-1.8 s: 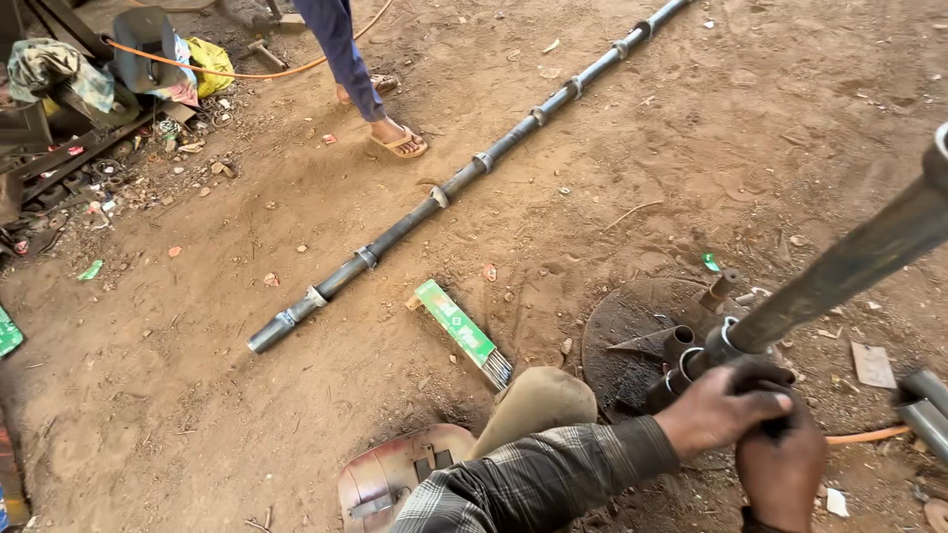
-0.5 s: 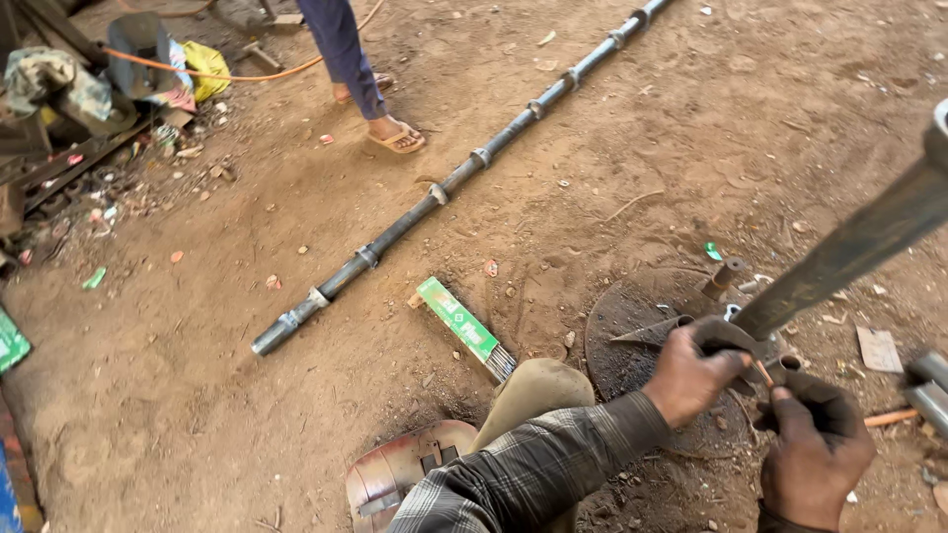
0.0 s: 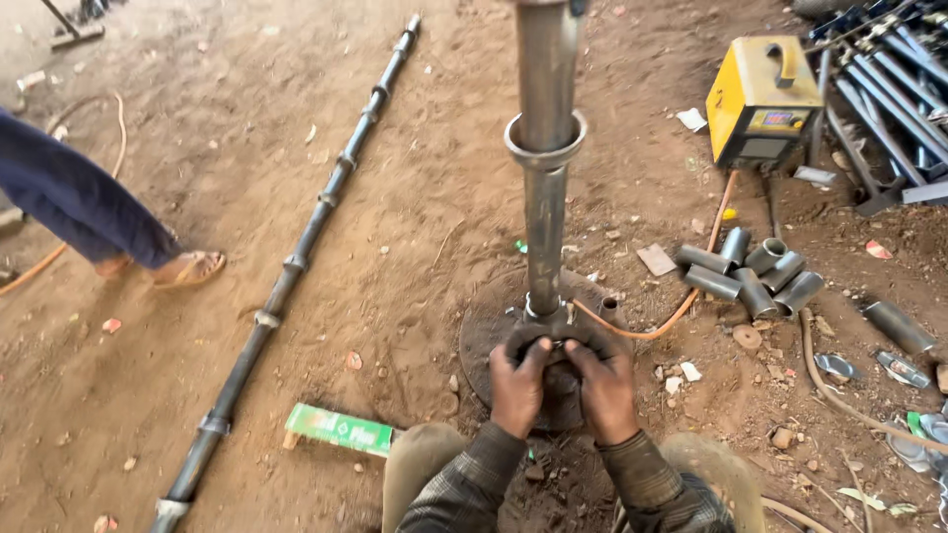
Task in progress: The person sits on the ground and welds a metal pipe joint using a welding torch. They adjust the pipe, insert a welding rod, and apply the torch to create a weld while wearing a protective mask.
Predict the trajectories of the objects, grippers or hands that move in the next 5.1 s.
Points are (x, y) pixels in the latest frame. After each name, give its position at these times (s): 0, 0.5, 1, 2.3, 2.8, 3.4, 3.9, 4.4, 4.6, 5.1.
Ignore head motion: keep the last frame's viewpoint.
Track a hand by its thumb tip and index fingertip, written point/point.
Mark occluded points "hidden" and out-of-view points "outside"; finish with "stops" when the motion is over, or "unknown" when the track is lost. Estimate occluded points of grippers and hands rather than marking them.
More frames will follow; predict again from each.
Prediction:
left hand: (547, 339)/(548, 334) (558, 340)/(558, 338) (574, 326)/(575, 326) (576, 384)/(557, 337) outside/(636, 477) (546, 402)/(554, 384) (544, 411)/(548, 389) (540, 459)/(556, 416) (544, 452)/(550, 419) (554, 417)/(577, 409)
right hand: (573, 343)/(566, 330) (567, 343)/(564, 333) (592, 332)/(587, 320) (580, 380)/(572, 358) (599, 487)/(568, 429) (529, 395)/(516, 394) (515, 420)/(519, 396) (499, 463)/(514, 436) (514, 448)/(516, 414) (549, 388)/(564, 385)

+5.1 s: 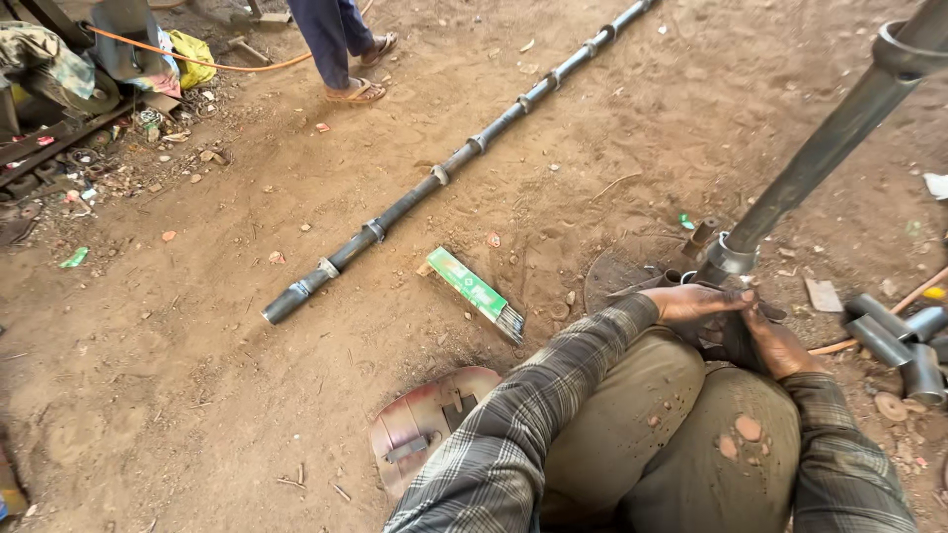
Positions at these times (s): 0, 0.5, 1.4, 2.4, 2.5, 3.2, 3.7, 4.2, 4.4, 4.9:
left hand: (778, 291)/(771, 315) (763, 290)/(767, 303) (746, 290)/(750, 304) (745, 288)/(743, 308) (745, 290)/(747, 309) (746, 300)/(747, 304) stops
right hand: (739, 293)/(729, 312) (724, 285)/(714, 294) (713, 289)/(699, 303) (743, 295)/(710, 284) (750, 294)/(708, 280) (745, 300)/(709, 287) stops

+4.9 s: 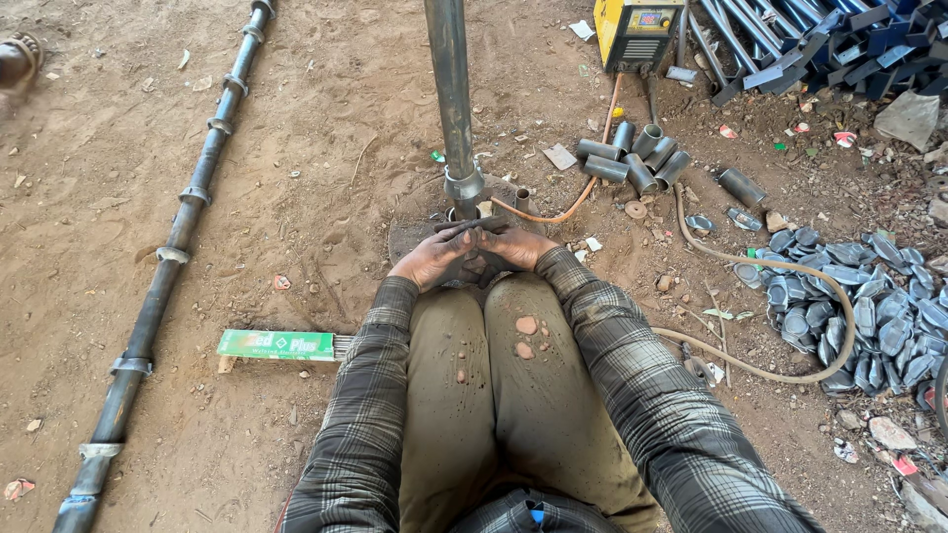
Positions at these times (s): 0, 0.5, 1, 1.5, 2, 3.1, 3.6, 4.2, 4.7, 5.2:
left hand: (472, 231)/(489, 224) (471, 231)/(489, 223) (470, 232)/(484, 224) (472, 231)/(483, 222) (470, 232)/(487, 223) (479, 230)/(487, 219) (489, 220)/(488, 213) (484, 221)/(493, 213) (486, 224)/(493, 212) (490, 239)/(498, 225)
right hand: (467, 237)/(455, 231) (465, 237)/(452, 229) (459, 240)/(448, 230) (460, 241)/(446, 230) (466, 238)/(457, 233) (466, 235)/(452, 230) (466, 228)/(463, 227) (469, 232)/(459, 224) (467, 236)/(456, 224) (470, 240)/(473, 239)

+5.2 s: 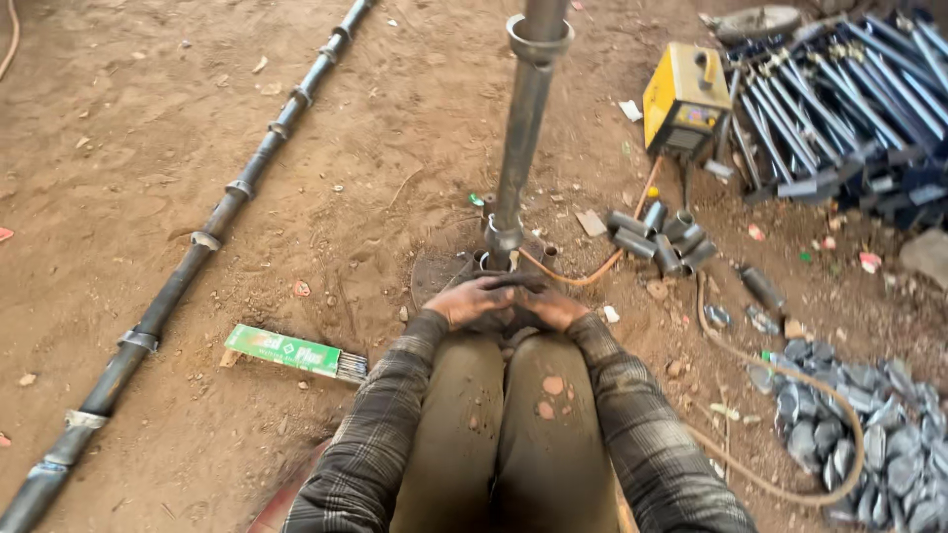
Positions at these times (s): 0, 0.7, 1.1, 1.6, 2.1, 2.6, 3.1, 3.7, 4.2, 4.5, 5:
left hand: (522, 294)/(530, 281) (509, 303)/(514, 288) (511, 308)/(523, 296) (507, 288)/(515, 284) (504, 289)/(509, 291) (506, 291)/(515, 291) (507, 292)/(517, 290) (510, 320)/(528, 294) (505, 292)/(521, 295) (509, 292)/(520, 285) (500, 302)/(526, 298)
right hand: (501, 290)/(500, 287) (485, 296)/(491, 305) (483, 302)/(487, 297) (486, 287)/(490, 292) (484, 289)/(487, 279) (483, 291)/(488, 289) (486, 291)/(485, 299) (492, 309)/(490, 288) (489, 288)/(494, 287) (491, 282)/(485, 291) (492, 283)/(483, 293)

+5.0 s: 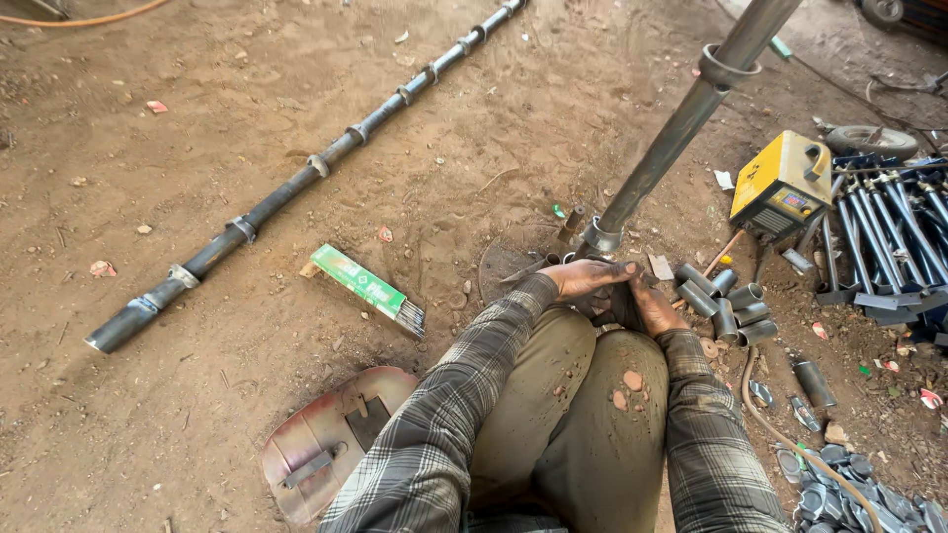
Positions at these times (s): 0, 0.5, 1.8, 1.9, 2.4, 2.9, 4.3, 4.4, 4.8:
left hand: (646, 265)/(648, 281) (628, 282)/(638, 277) (629, 282)/(637, 275) (627, 286)/(634, 276) (613, 293)/(624, 289) (609, 291)/(614, 287) (612, 300)/(622, 294) (613, 303)/(622, 289) (535, 223)/(531, 211)
right hand: (626, 254)/(597, 269) (609, 275)/(594, 274) (598, 270)/(595, 273) (596, 272)/(591, 266) (595, 292)/(578, 273) (597, 292)/(577, 276) (604, 296)/(579, 277) (601, 295)/(586, 272) (759, 340)/(760, 344)

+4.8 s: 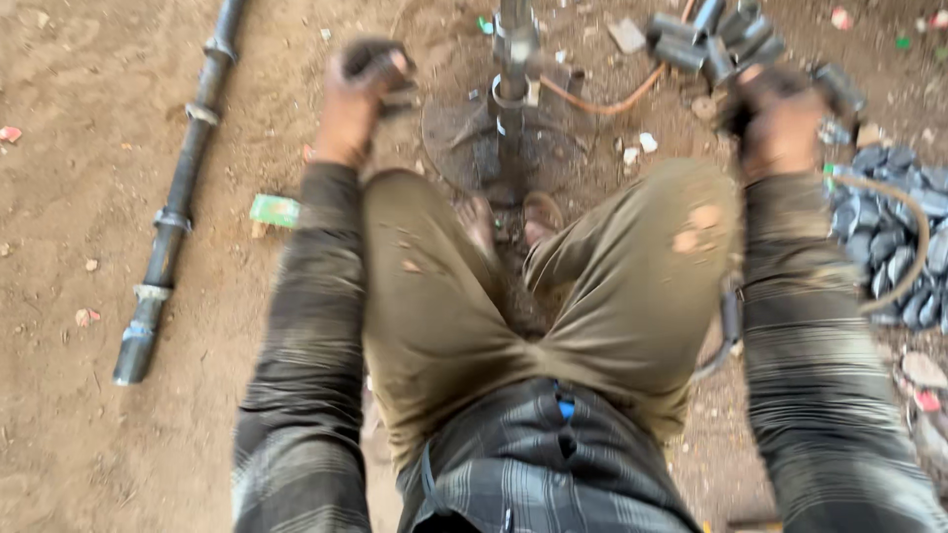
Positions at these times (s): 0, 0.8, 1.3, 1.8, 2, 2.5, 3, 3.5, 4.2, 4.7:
sliding metal cup collar: (515, 41) (508, 58) (508, 47) (508, 20) (510, 17) (527, 8) (529, 16) (523, 6) stops
left hand: (400, 57)/(395, 43) (520, 69)/(484, 29) (526, 56)/(500, 27) (524, 24)/outside (527, 25)/outside outside (508, 10)/(502, 0) (502, 5)/outside outside outside
right hand: (745, 67)/(749, 73) (521, 95)/(542, 34) (512, 64)/(523, 19) (508, 57)/outside (510, 46)/outside (560, 3)/outside (557, 3)/outside outside stops

